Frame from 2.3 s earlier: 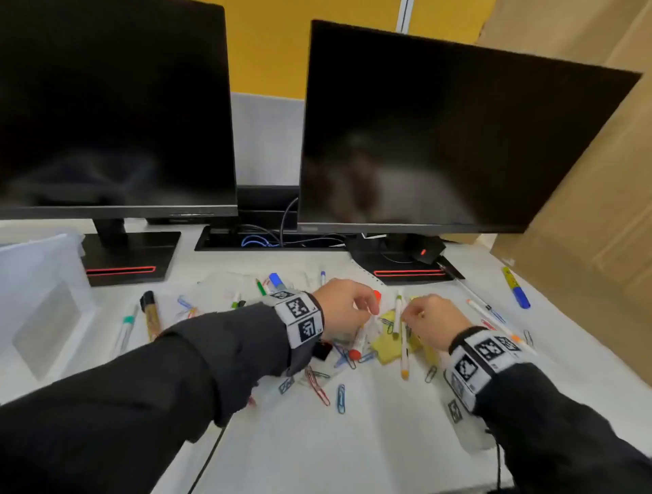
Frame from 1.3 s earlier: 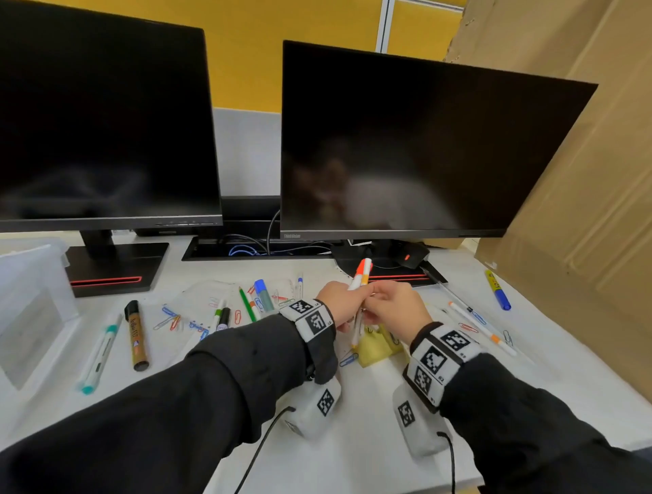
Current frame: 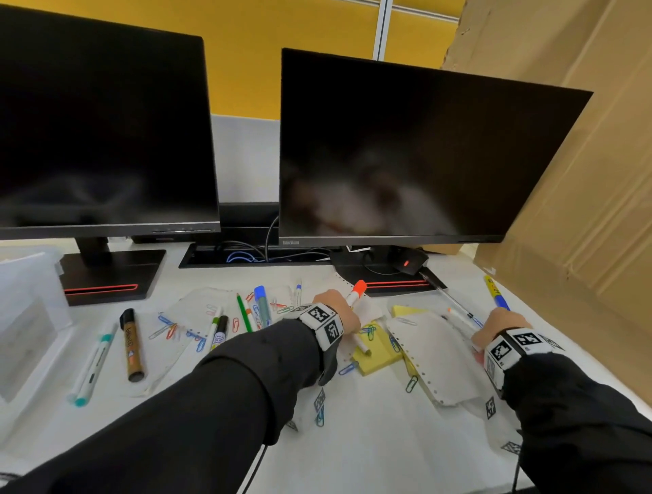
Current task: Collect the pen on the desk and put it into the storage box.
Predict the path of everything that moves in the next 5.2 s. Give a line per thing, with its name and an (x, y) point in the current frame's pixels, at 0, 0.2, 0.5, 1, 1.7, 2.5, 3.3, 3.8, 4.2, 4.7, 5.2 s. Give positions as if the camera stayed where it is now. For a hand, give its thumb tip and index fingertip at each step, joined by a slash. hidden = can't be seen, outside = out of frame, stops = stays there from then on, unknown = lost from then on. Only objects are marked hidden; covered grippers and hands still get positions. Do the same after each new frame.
orange-capped white marker: (352, 298) (355, 309) (362, 309) (368, 297) (375, 283) (383, 283) (384, 283) (360, 270) (371, 262) (382, 268) (382, 269)
white pen with yellow band: (360, 342) (367, 347) hidden hidden hidden (374, 275) (373, 278) (367, 295) (386, 308) hidden hidden
white pen with orange band: (461, 324) (473, 309) (450, 298) (411, 315) (386, 282) (382, 267) (386, 273) hidden hidden hidden hidden
clear black gel pen: (450, 298) (450, 298) hidden hidden hidden (440, 292) (442, 311) (430, 279) (405, 290) (391, 288) (391, 290)
left hand: (358, 323)/(340, 310) (372, 326)/(345, 309) (368, 336)/(349, 326) (364, 312)/(353, 314) (377, 309)/(375, 302) (382, 299)/(368, 290) (391, 303)/(382, 299) (385, 274)/(377, 286) (402, 274)/(397, 274) (401, 284)/(394, 288) (401, 287)/(393, 288)
right hand: (481, 339)/(490, 339) (477, 315)/(479, 320) (450, 311)/(435, 287) (407, 311)/(399, 309) (417, 295)/(414, 298) (452, 304)/(459, 302) (449, 313)/(456, 311) (431, 279)/(428, 274) (408, 301)/(402, 297) (477, 304)/(483, 297) (476, 307)/(492, 310)

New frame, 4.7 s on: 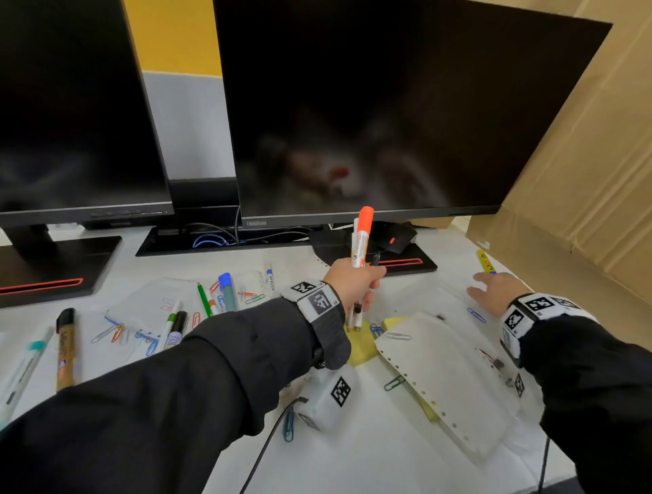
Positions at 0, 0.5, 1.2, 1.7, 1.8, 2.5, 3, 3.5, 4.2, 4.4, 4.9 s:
orange-capped white marker: (361, 250) (361, 251) (354, 251) (335, 243) (337, 259) (329, 272) (308, 258) (297, 255) (265, 260) (260, 265) (256, 262)
white pen with orange band: hidden hidden hidden hidden hidden (310, 254) (291, 251) (278, 247) (241, 251) (235, 269) (234, 269)
clear black gel pen: (372, 273) (372, 275) (359, 281) (335, 290) (332, 315) (317, 259) hidden hidden hidden hidden hidden
yellow marker with blue cap: (487, 265) (487, 265) (485, 283) (398, 291) (362, 298) hidden hidden hidden hidden hidden hidden
blue-capped silver marker: (228, 292) (228, 292) (228, 292) (228, 292) (228, 292) (228, 292) (233, 309) (232, 285) (255, 281) (252, 297) (246, 299)
gold marker with black cap: (66, 349) (66, 349) (66, 349) (66, 349) (66, 349) (66, 349) (66, 349) (66, 349) (66, 349) (93, 343) (158, 328)
left hand: (383, 267)/(375, 273) (383, 271)/(374, 272) (381, 273)/(370, 276) (360, 254)/(362, 270) (360, 275)/(364, 287) (310, 319)/(308, 298) (225, 314)/(235, 299) (218, 320)/(214, 302) (246, 317)/(247, 296) (194, 316)/(197, 307) (86, 344)/(75, 332)
right hand: (470, 285)/(477, 276) (469, 288)/(487, 290) (501, 294)/(511, 298) (409, 261)/(407, 258) (370, 270)/(370, 261) (276, 279)/(274, 288) (289, 265)/(301, 268) (271, 257)/(290, 258) (218, 260)/(239, 280) (222, 283)/(233, 297) (216, 285)/(227, 291)

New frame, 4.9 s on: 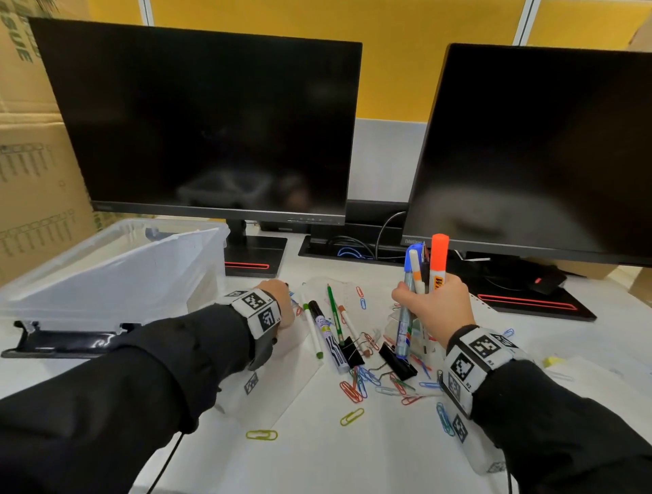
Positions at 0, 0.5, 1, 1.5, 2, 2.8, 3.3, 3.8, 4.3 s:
orange-capped white marker: (438, 271) (439, 274) (445, 271) (491, 262) (476, 265) (435, 264) (456, 263) (455, 258) (457, 249)
white pen with orange band: (417, 274) (416, 271) (426, 258) (475, 248) (464, 248) (421, 247) (444, 246) hidden hidden
clear black gel pen: hidden hidden (433, 258) (486, 244) (474, 246) (429, 248) (452, 247) (460, 233) (466, 213)
blue-capped silver marker: (406, 304) (407, 297) (419, 292) (452, 281) (438, 278) (403, 274) (424, 270) (427, 255) (431, 249)
gold marker with black cap: (337, 309) (393, 309) (406, 316) (428, 300) (411, 292) (380, 288) hidden hidden hidden
black-capped white marker: (328, 336) (328, 336) (328, 336) (328, 336) (314, 350) (378, 274) (397, 272) (401, 260) (413, 256)
left hand: (289, 311)/(279, 301) (394, 313)/(402, 304) (405, 311)/(426, 284) (345, 320)/(321, 316) (332, 336)/(311, 317) (393, 257)/(390, 266) (415, 284)/(405, 282) (401, 331)/(420, 321) (408, 331)/(412, 328)
right hand: (397, 284)/(411, 291) (396, 276)/(408, 286) (403, 275)/(430, 254) (437, 264)/(449, 262) (421, 260)/(436, 262) (384, 246)/(385, 251) (403, 254)/(410, 258) (404, 240)/(413, 246) (405, 242)/(420, 245)

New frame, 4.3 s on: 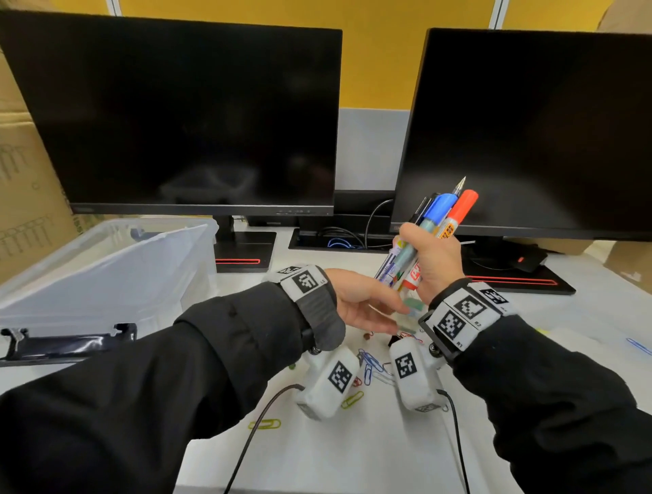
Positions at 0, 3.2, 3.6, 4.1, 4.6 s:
white pen with green band: hidden (302, 337) (317, 313) (332, 287) (340, 296)
green pencil: (327, 306) (327, 306) (327, 306) (327, 306) (333, 319)
white pen with brown band: (352, 315) (352, 315) (350, 304) (357, 285) (405, 268)
left hand: (403, 314)/(406, 311) (308, 326)/(300, 324) (310, 298)/(301, 298) (342, 316)/(321, 315) (345, 297)/(323, 304)
right hand: (395, 228)/(410, 231) (361, 380)/(376, 397) (347, 314)/(359, 314) (363, 294)/(368, 302) (414, 277)/(410, 284)

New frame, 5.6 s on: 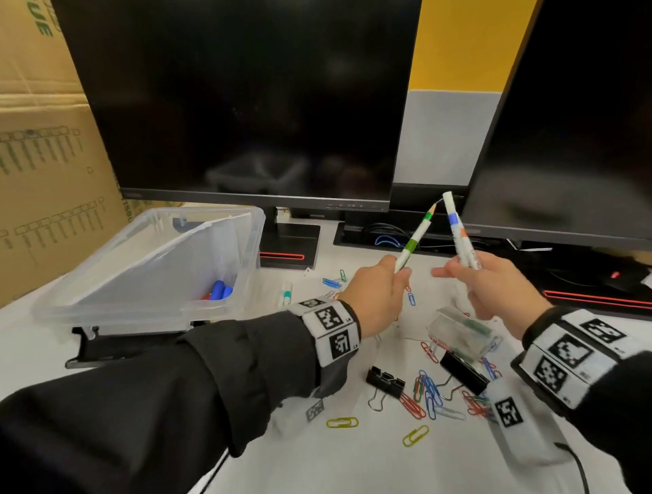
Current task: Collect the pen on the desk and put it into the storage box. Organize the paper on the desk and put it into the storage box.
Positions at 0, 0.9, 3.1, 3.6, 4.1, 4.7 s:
white pen with green band: (410, 247) (411, 281) hidden hidden hidden hidden
white pen with brown band: (465, 238) (437, 245) hidden hidden hidden hidden
white punched paper sheet: (540, 370) (540, 370) (540, 370) (540, 370) (540, 370) (540, 349)
white punched paper sheet: hidden hidden (306, 314) (306, 314) (306, 314) (326, 304)
left hand: (407, 264)/(400, 274) (332, 287)/(319, 269) unknown
right hand: (448, 257)/(441, 261) (406, 256)/(398, 265) unknown

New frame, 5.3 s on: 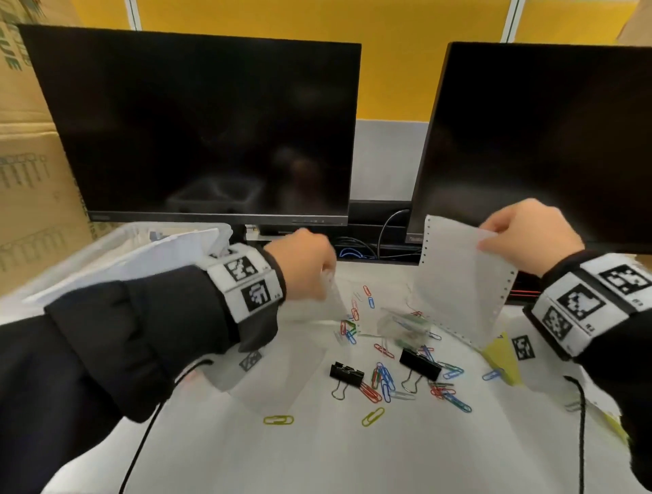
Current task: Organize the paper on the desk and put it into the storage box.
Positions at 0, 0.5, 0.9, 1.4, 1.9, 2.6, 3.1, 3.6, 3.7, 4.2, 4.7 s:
white punched paper sheet: (464, 280) (400, 278) (412, 271) (421, 272) (435, 269) (405, 275) (354, 285) (361, 268) (363, 268) (383, 277) (387, 261)
white punched paper sheet: (314, 300) (382, 281) (408, 276) (417, 277) (431, 273) (400, 278) (355, 289) (361, 271) (363, 271) (383, 279) (387, 263)
white punched paper sheet: (280, 372) (280, 372) (280, 372) (279, 374) (284, 364) (390, 275) (355, 286) (361, 268) (363, 268) (383, 277) (387, 261)
white punched paper sheet: hidden hidden hidden hidden hidden hidden hidden hidden hidden (555, 344) (492, 278)
left hand: (327, 281)/(329, 280) (400, 235)/(381, 235) (301, 333)/(289, 300) (294, 384)/(310, 352) (304, 366)/(317, 332) (373, 211)/(373, 198) (358, 268)/(351, 198) (336, 267)/(349, 266) (340, 270)/(352, 265) (362, 281)/(372, 277) (372, 261)/(382, 257)
right hand: (483, 238)/(473, 240) (404, 216)/(395, 212) (436, 266)/(442, 220) (465, 269)/(432, 255) (475, 271)/(443, 249) (409, 269)/(405, 243) (456, 326)/(467, 288) (509, 356)/(512, 337) (507, 358)/(504, 337) (540, 371)/(555, 357) (517, 275)/(512, 263)

